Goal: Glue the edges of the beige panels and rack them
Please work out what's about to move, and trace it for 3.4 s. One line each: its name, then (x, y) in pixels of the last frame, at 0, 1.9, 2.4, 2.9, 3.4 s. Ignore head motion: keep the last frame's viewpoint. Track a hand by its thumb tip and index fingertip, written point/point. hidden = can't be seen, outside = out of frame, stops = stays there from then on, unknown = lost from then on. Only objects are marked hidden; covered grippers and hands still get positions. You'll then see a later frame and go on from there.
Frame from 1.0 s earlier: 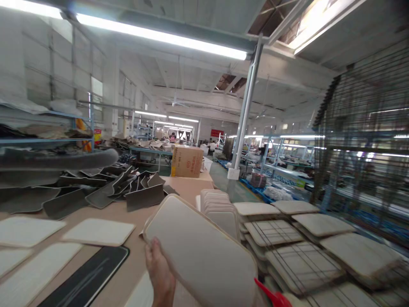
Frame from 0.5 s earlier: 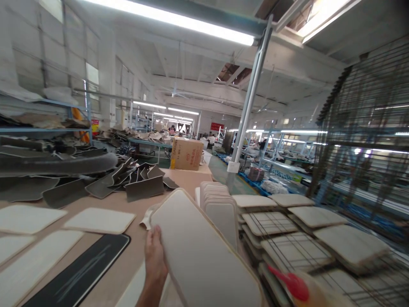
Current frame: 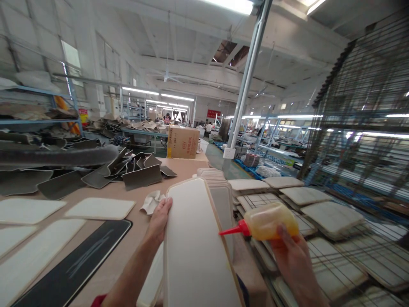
glue bottle with red nozzle: (267, 223) (245, 249) (255, 244) (267, 239) (279, 233)
beige rounded panel: (197, 247) (200, 221) (202, 238) (180, 267) (164, 287)
left hand: (173, 199)/(175, 196) (159, 236)/(164, 227) (193, 228)/(194, 201) (176, 251)/(189, 225) (157, 267)/(178, 235)
right hand: (278, 223)/(275, 216) (262, 255)/(249, 245) unknown

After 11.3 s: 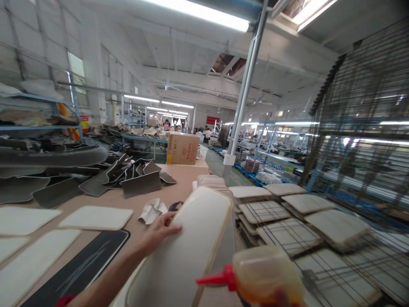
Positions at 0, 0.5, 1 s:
glue bottle with red nozzle: (274, 239) (257, 232) hidden
beige rounded panel: (185, 250) (194, 252) (194, 247)
left hand: (184, 228)/(185, 219) (191, 224)/(193, 223) (183, 232)/(195, 215)

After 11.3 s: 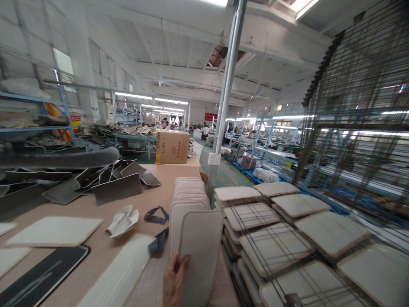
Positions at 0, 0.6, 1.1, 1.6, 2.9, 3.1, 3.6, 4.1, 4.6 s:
glue bottle with red nozzle: hidden outside outside outside (359, 306) (358, 305) (372, 303) (374, 300) (363, 301)
beige rounded panel: (200, 257) outside outside outside outside outside outside outside outside
left hand: (189, 254)/(187, 251) outside/(258, 287) outside outside outside outside (217, 277)/(209, 279) (214, 263)/(206, 265) (213, 254)/(206, 261)

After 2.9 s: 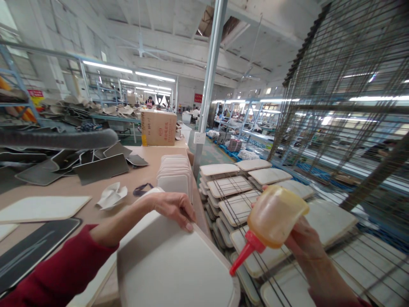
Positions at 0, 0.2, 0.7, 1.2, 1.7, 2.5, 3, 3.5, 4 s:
glue bottle with red nozzle: (275, 218) (277, 220) (287, 220) (289, 219) (283, 220) (282, 227) (289, 235) (289, 229) (277, 219)
beige rounded panel: (174, 266) (174, 265) (176, 252) (181, 244) (180, 242) (175, 233) (172, 229) (183, 224) (187, 222)
left hand: (195, 233)/(195, 237) (192, 230)/(190, 233) (188, 216)/(183, 220) (187, 209)/(182, 213) (187, 204)/(182, 211) (181, 200)/(179, 205) (178, 194)/(179, 200) (180, 193)/(181, 199) (182, 194)/(184, 201)
right hand: (289, 215)/(269, 189) (291, 216)/(280, 193) (295, 226)/(291, 211) (296, 226)/(298, 210) (291, 228)/(288, 217) (286, 236)/(295, 237) (294, 239)/(293, 225) (292, 231)/(304, 221) (279, 223)/(287, 218)

